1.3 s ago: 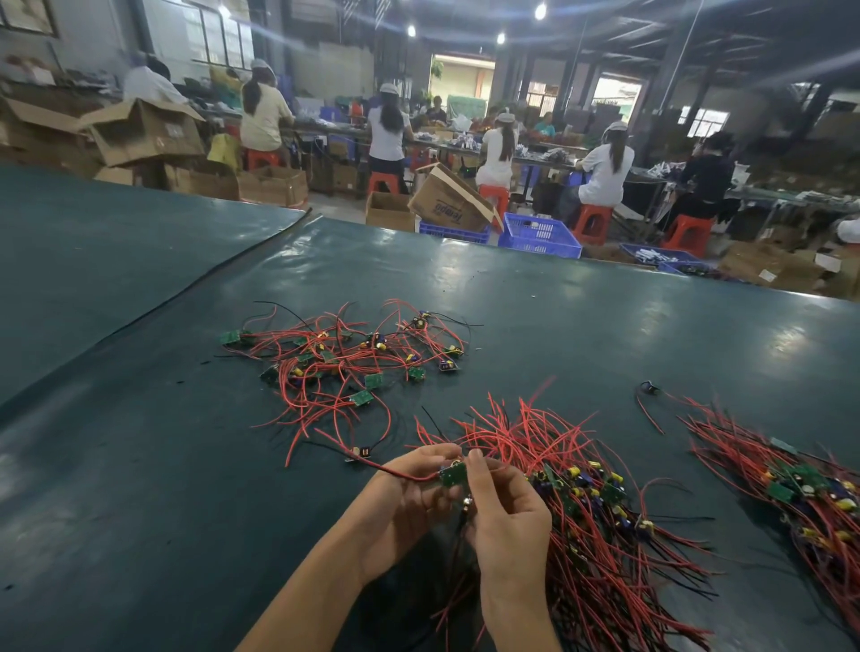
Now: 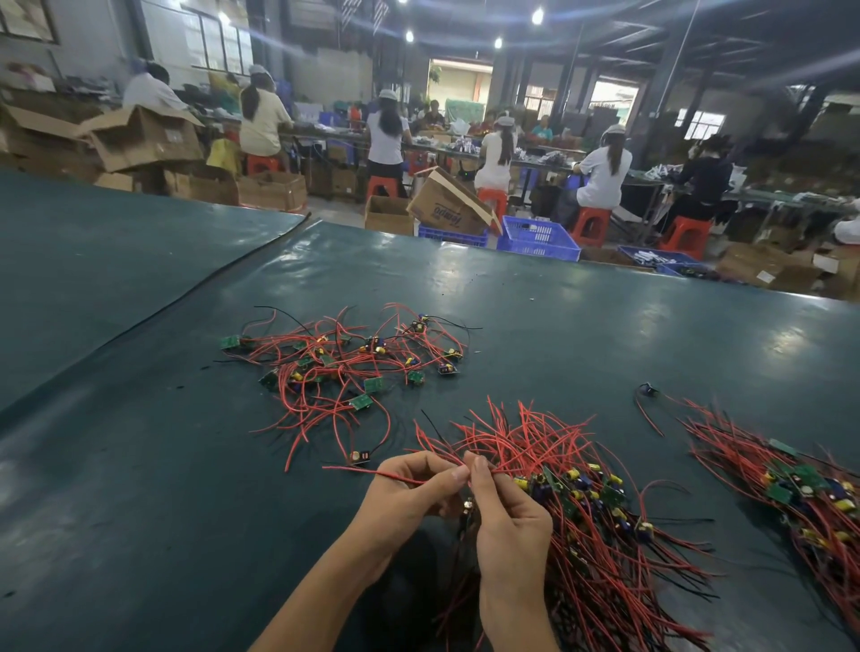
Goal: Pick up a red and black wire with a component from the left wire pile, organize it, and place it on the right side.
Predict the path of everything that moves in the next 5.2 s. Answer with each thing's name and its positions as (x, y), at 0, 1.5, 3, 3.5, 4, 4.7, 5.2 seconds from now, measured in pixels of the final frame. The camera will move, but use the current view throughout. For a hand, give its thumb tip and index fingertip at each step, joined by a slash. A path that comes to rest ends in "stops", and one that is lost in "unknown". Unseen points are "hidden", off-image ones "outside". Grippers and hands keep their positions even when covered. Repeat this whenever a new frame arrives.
red and black wire with small circuit board: (464, 472) (438, 453) (463, 466) (475, 474) (465, 464) (438, 458) (481, 467)
left hand: (473, 475)/(467, 486) (445, 447)/(446, 449) (463, 453)/(473, 498) (472, 462)/(461, 514) (463, 458)/(448, 509) (433, 435)/(427, 497) (451, 434)/(447, 494)
right hand: (473, 457)/(457, 459) (527, 449)/(500, 446) (484, 456)/(471, 445) (491, 455)/(465, 453) (483, 452)/(461, 455) (489, 455)/(463, 473) (508, 452)/(455, 504)

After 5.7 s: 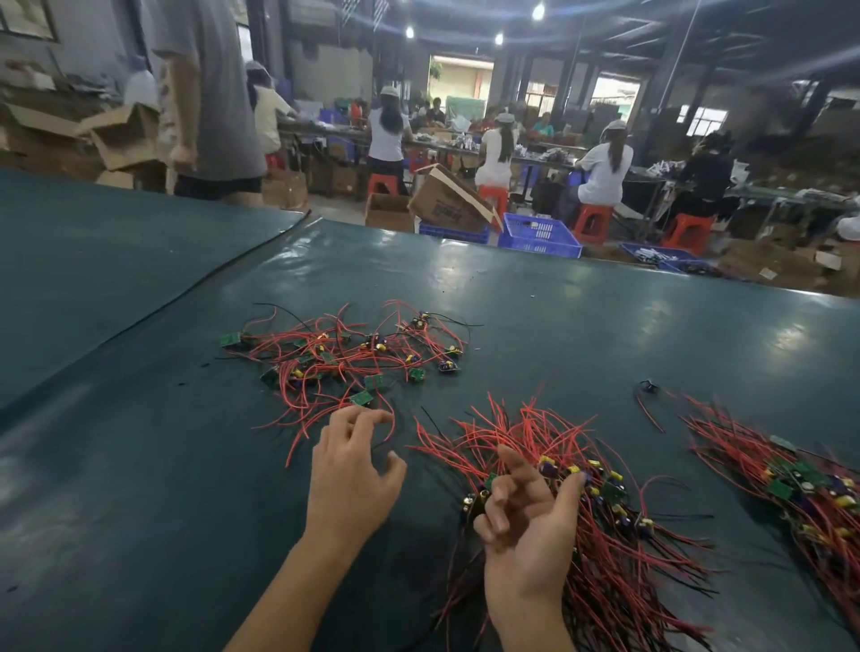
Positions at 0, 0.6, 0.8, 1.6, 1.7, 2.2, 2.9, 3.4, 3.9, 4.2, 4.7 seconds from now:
red and black wire with small circuit board: (402, 451) (455, 449) (466, 457) (462, 464) (459, 461) (468, 463) (434, 466) (467, 471) (433, 463) (448, 462) (416, 431)
left hand: (390, 454)/(389, 422) (437, 448)/(440, 442) (459, 470)/(462, 446) (448, 444)/(454, 461) (448, 443)/(451, 461) (467, 448)/(490, 477) (437, 447)/(440, 490) (465, 459)/(465, 504) (457, 447)/(434, 482) (460, 448)/(465, 481) (416, 421)/(429, 439)
right hand: (556, 462)/(502, 483) (475, 453)/(440, 465) (469, 457)/(439, 464) (492, 451)/(462, 448) (492, 452)/(464, 445) (483, 453)/(453, 450) (544, 444)/(517, 444) (473, 454)/(452, 460) (546, 442)/(523, 455) (548, 446)/(518, 451) (568, 446)/(503, 438)

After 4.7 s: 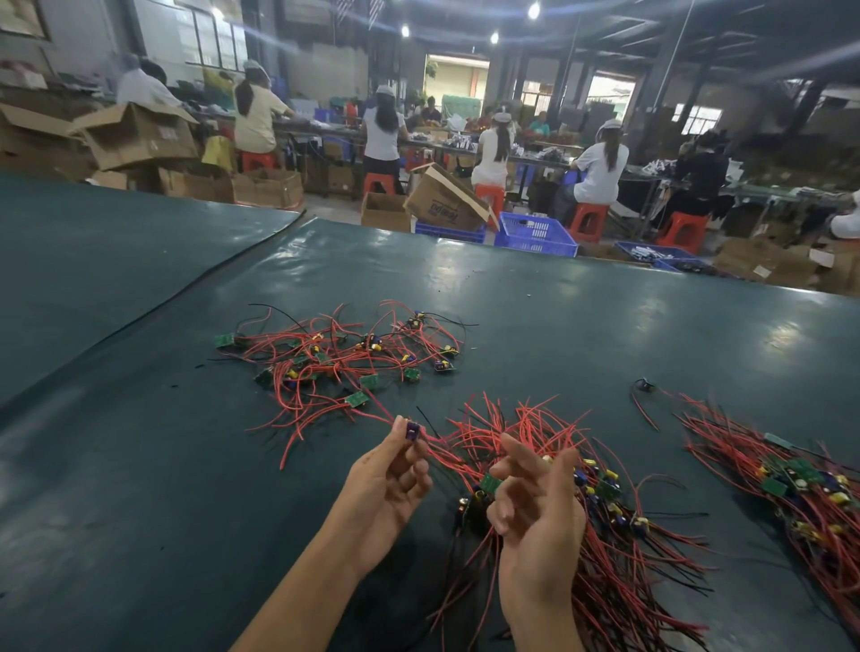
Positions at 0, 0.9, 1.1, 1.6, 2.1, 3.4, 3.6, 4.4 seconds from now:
red and black wire with small circuit board: (411, 432) (479, 480) (463, 465) (456, 464) (458, 474) (451, 471) (437, 462) (433, 460)
left hand: (411, 421)/(424, 440) (499, 512)/(499, 508) (451, 437)/(474, 504) (453, 444)/(453, 493) (461, 459)/(462, 499) (462, 451)/(450, 520) (444, 439)/(429, 507) (428, 426)/(433, 513)
right hand: (563, 446)/(498, 438) (493, 449)/(480, 466) (487, 452)/(474, 465) (476, 458)/(464, 473) (532, 445)/(522, 444) (534, 445)/(521, 446) (564, 445)/(548, 445) (447, 473)/(431, 464)

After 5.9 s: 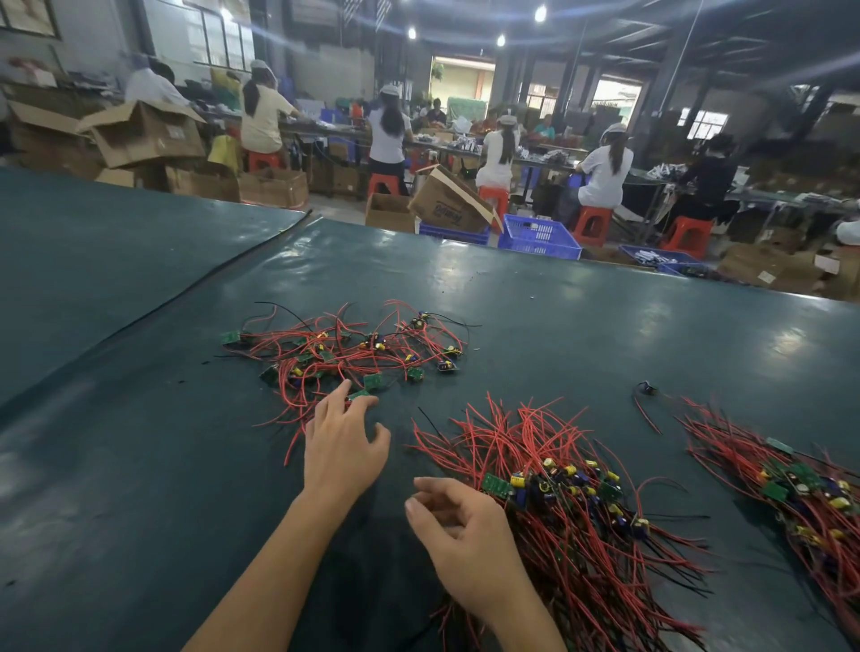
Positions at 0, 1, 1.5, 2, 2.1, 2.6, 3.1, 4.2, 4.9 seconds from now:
red and black wire with small circuit board: (359, 397) (472, 466) (467, 463) (450, 478) (453, 484) (434, 472) (446, 460) (433, 464) (440, 469)
left hand: (380, 423)/(373, 393) (458, 475)/(462, 439) (427, 446)/(442, 460) (443, 457)/(444, 464) (438, 452)/(439, 462) (438, 447)/(437, 462) (457, 468)/(455, 461) (440, 471)/(421, 494) (451, 480)/(430, 503)
right hand: (405, 503)/(406, 486) (463, 460)/(429, 465) (464, 467)/(460, 447) (454, 468)/(447, 476) (466, 461)/(459, 471) (471, 459)/(458, 468) (463, 461)/(452, 460) (525, 449)/(507, 443) (504, 449)/(494, 449)

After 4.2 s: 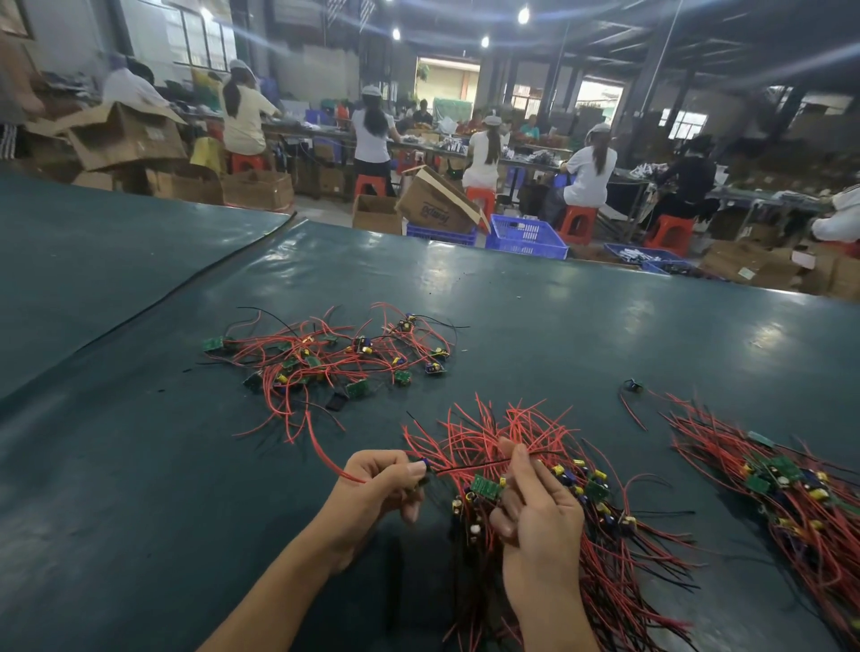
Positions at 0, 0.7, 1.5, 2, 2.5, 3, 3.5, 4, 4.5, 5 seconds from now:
red and black wire with small circuit board: (419, 469) (426, 474) (399, 431) (395, 455) (426, 510) (435, 478) (419, 472) (432, 481) (404, 463) (432, 475)
left hand: (427, 476)/(409, 500) (438, 485)/(417, 509) (398, 440)/(408, 452) (397, 444)/(404, 472) (440, 463)/(451, 514) (447, 465)/(459, 493) (430, 454)/(411, 515) (442, 464)/(415, 520) (423, 436)/(407, 502) (438, 450)/(455, 484)
right hand: (512, 450)/(494, 445) (491, 451)/(481, 452) (511, 450)/(493, 451) (498, 454)/(448, 460) (425, 476)/(418, 496) (438, 464)/(430, 478) (528, 444)/(519, 455) (456, 458)/(428, 466) (525, 448)/(498, 446) (442, 464)/(433, 464)

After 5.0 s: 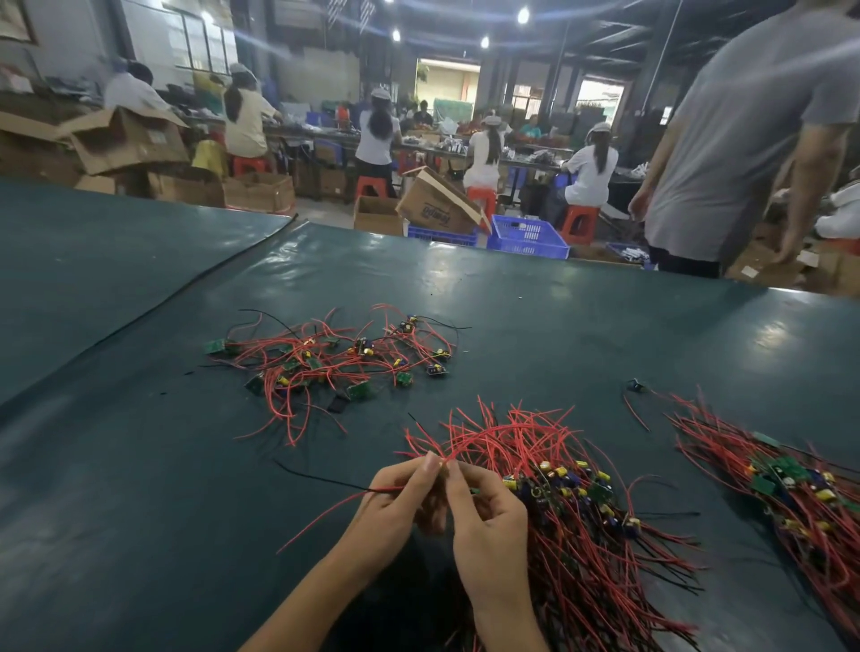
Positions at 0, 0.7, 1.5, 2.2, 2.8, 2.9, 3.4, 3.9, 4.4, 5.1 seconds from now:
red and black wire with small circuit board: (435, 477) (498, 473) (474, 500) hidden hidden hidden hidden hidden hidden hidden
red and black wire with small circuit board: (359, 390) (359, 390) (359, 390) (359, 390) (371, 403) (376, 404) (452, 492) (440, 502) (431, 512) (443, 518)
left hand: (442, 452)/(459, 486) (411, 439)/(435, 473) (364, 419)/(404, 454) (401, 425)/(389, 398) (375, 402)/(363, 392) (379, 408)/(371, 396) (428, 480)/(440, 443) (427, 482)/(422, 458) (430, 465)/(435, 467) (444, 465)/(441, 506)
right hand: (445, 467)/(436, 466) (528, 456)/(497, 467) (470, 492)/(471, 430) (449, 481)/(464, 435) (425, 494)/(432, 469) (425, 494)/(430, 470) (423, 466)/(423, 450) (441, 460)/(430, 471) (444, 458)/(429, 474) (439, 474)/(433, 488)

